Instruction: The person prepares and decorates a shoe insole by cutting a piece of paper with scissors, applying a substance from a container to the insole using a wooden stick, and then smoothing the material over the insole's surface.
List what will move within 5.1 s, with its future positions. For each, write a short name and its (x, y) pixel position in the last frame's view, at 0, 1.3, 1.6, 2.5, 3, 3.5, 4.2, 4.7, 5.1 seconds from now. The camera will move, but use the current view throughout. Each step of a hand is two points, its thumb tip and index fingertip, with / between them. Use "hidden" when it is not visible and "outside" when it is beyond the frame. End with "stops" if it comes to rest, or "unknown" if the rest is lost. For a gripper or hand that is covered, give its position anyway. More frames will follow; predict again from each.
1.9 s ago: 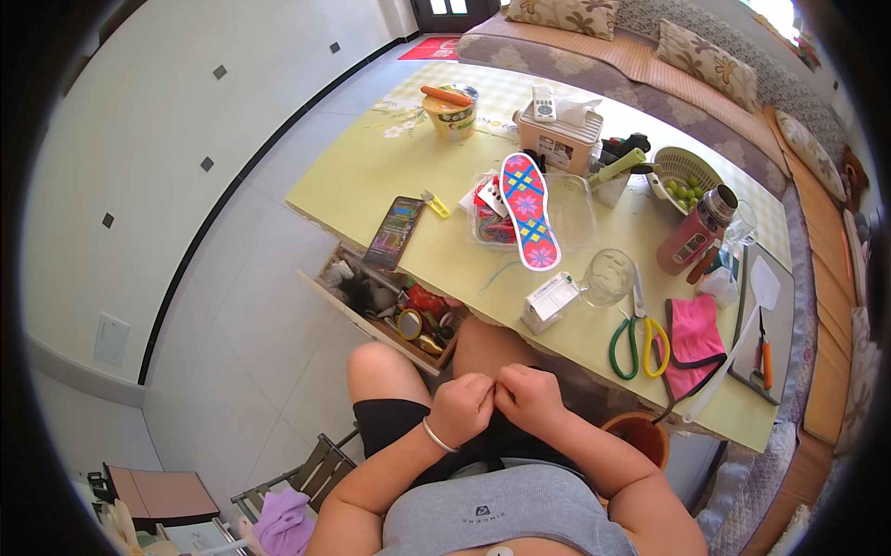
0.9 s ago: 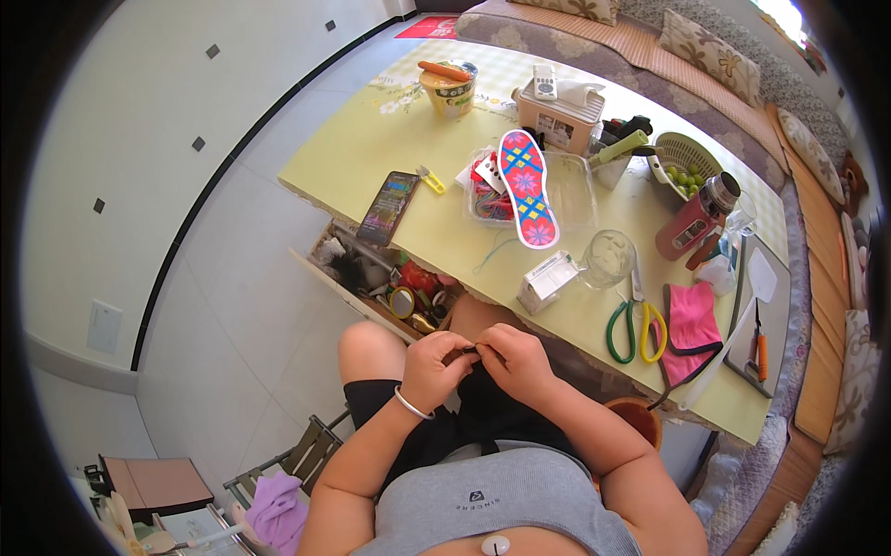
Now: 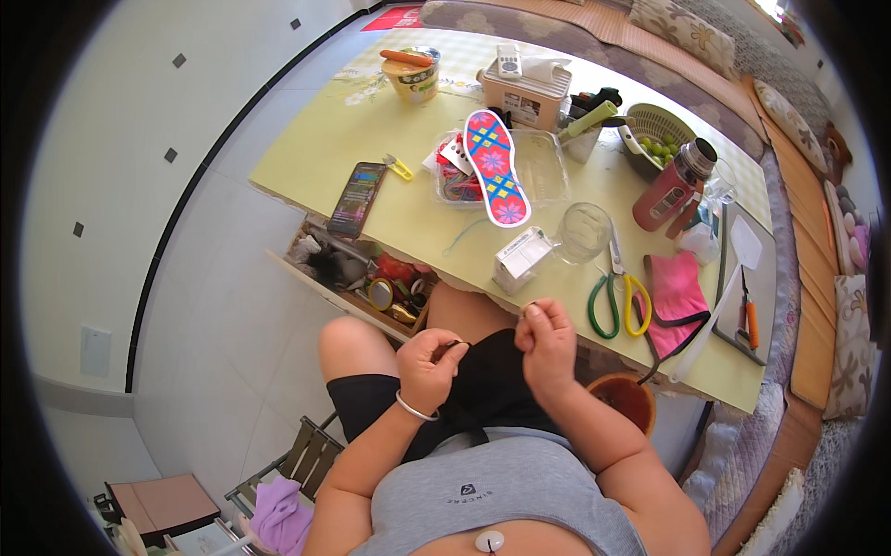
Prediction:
black coffee sachet: (451, 345) (554, 281) (558, 218) hidden hidden hidden hidden hidden hidden
left hand: (463, 346)/(459, 346) (556, 282)/(562, 280) (566, 212)/(565, 214) (545, 230)/(555, 222) (562, 222)/(556, 217) (561, 224)/(559, 219) (560, 225)/(563, 217) (562, 230)/(565, 222) (554, 229)/(566, 213)
right hand: (531, 307)/(529, 311) (547, 318)/(530, 323) (627, 244)/(613, 231) (584, 211)/(572, 207) (580, 221)/(576, 216) (576, 224)/(575, 219) (590, 214)/(580, 214) stops

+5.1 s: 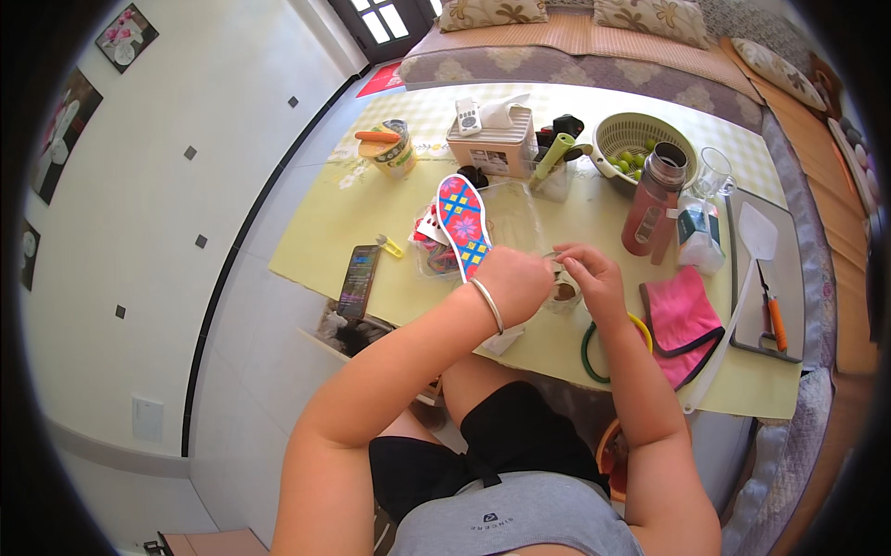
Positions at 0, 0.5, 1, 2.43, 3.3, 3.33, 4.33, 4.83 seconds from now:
black coffee sachet: hidden (547, 272) (523, 270) hidden hidden hidden hidden hidden
small white milk carton: (503, 339) (503, 339) (503, 339) (503, 339) (495, 319) (496, 317) (537, 281) (537, 282)
left hand: (530, 283)/(543, 263) (529, 285)/(528, 271) (517, 262)/(540, 276) (498, 399)/(502, 393) (512, 338)/(496, 308) (512, 337)/(497, 306) (512, 304)/(492, 276) (513, 302)/(492, 274)
right hand: (566, 262)/(559, 260) (574, 253)/(560, 252) (577, 250)/(561, 242) (566, 439)/(569, 424) (575, 350)/(572, 342) (577, 348)/(573, 340) (589, 330)/(587, 322) (587, 332)/(587, 325)

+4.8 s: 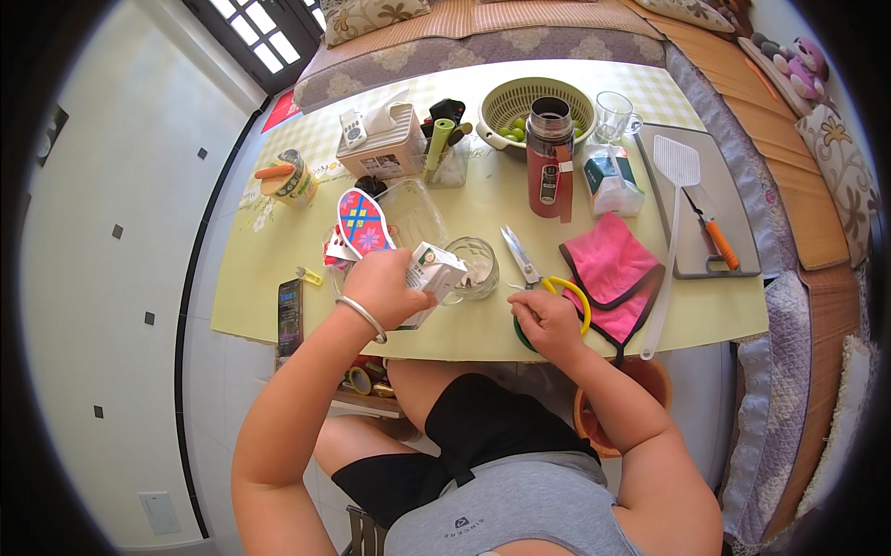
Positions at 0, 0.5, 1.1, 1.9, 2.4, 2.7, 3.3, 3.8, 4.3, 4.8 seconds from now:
small white milk carton: (433, 277) (434, 276) (433, 276) (431, 275) (432, 273) (428, 276) (415, 292) (424, 287) (416, 297) (422, 318)
left hand: (430, 300)/(402, 278) (427, 299)/(403, 277) (428, 297)/(406, 275) (431, 298)/(410, 274) (431, 297)/(411, 277) (431, 304)/(412, 279) (432, 317)/(412, 299) (434, 313)/(413, 287) (435, 317)/(416, 297) (445, 334)/(419, 311)
right hand: (517, 308)/(515, 300) (517, 309)/(514, 301) (516, 307)/(514, 300) (519, 309)/(516, 301) (548, 284)/(544, 276) (548, 299)/(543, 292) (539, 302)/(535, 297) unknown

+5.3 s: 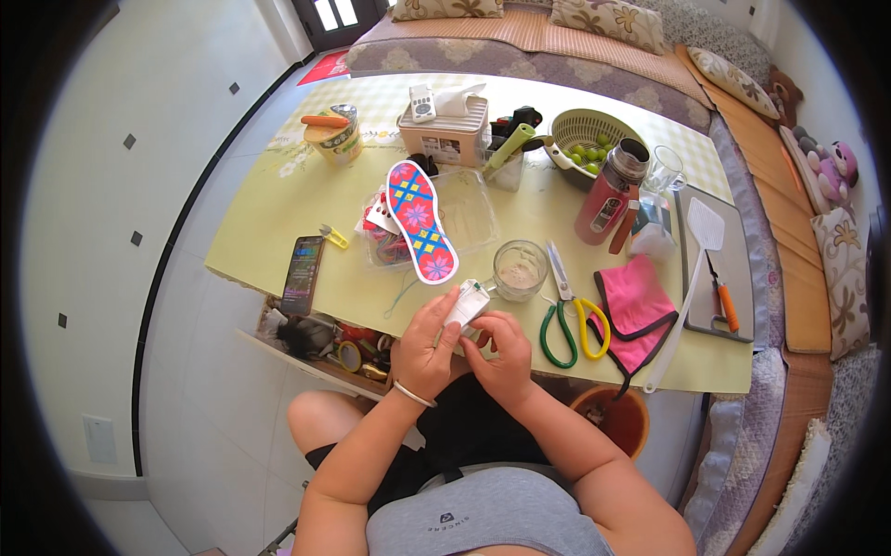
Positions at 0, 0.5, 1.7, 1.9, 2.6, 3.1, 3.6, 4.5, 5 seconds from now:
white drinking straw: hidden hidden (521, 341) (542, 334) (507, 140) hidden hidden hidden hidden
right hand: (465, 338)/(476, 323) (462, 338)/(474, 327) (534, 345)/(540, 342) (572, 327)/(575, 324) (531, 132)/(525, 125) (501, 117)/(495, 115) (541, 240)/(540, 211) (524, 295)/(551, 239) (520, 294)/(551, 239)

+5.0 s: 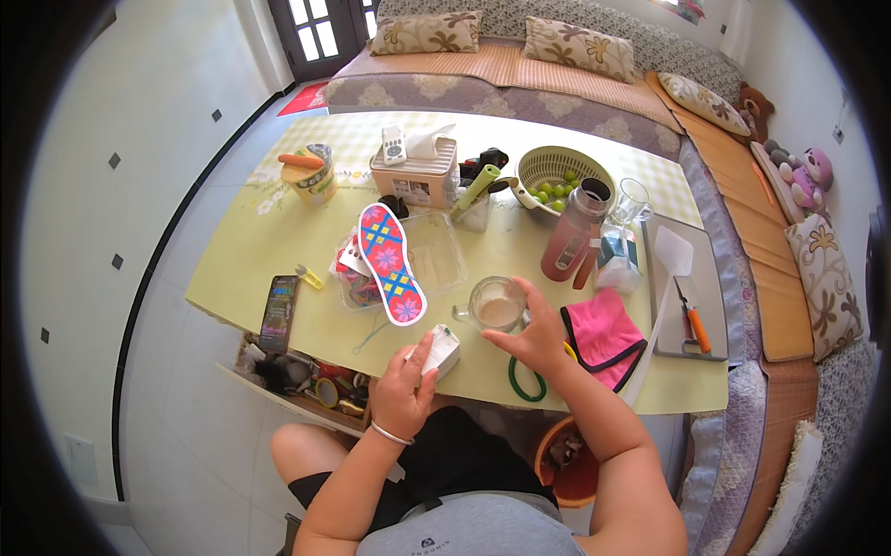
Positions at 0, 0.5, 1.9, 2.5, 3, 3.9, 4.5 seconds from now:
gold-bladed knife with grey handle: (497, 186) (497, 186) (540, 249) (534, 283) (513, 331) (535, 282) (499, 291)
left hand: (434, 369)/(428, 336) (436, 370)/(429, 335) (436, 369)/(430, 335) (435, 369)/(430, 335) (447, 384)/(454, 366) (309, 421)/(309, 421) (325, 425)/(323, 426)
right hand: (488, 332)/(516, 279) (480, 319)/(507, 274) (586, 218)/(575, 212) (613, 240)/(592, 234) (586, 276)/(564, 272) (562, 267)/(557, 257) (505, 276)/(506, 268)

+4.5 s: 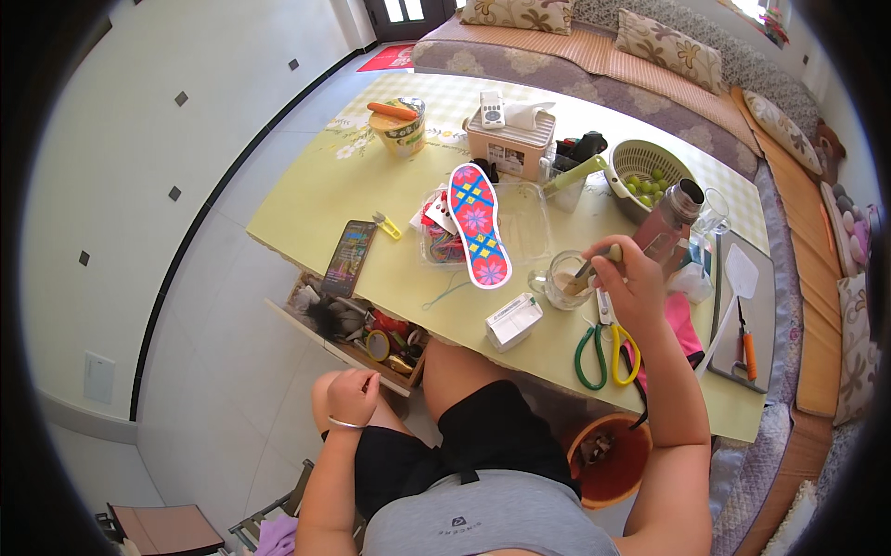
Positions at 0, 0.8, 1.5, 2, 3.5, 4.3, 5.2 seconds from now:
gold-bladed knife with grey handle: (590, 271) (587, 265) (595, 262) (595, 263) (587, 260) (586, 262) (638, 275)
white tissue sheet: (526, 115) (526, 115) (526, 115) (526, 115) (526, 115) (526, 115) (413, 206)
left hand: (376, 377)/(373, 378) (379, 379)/(376, 378) (380, 378)/(376, 378) (381, 378)/(377, 379) (383, 378)/(379, 379) (381, 328)/(378, 322) (393, 208)/(384, 206)
right hand: (600, 257)/(601, 250) (592, 251)/(596, 245) (592, 246)/(597, 241) (592, 246)/(598, 241) (594, 246)/(598, 241) (595, 248)/(598, 242) (688, 268)/(681, 259)

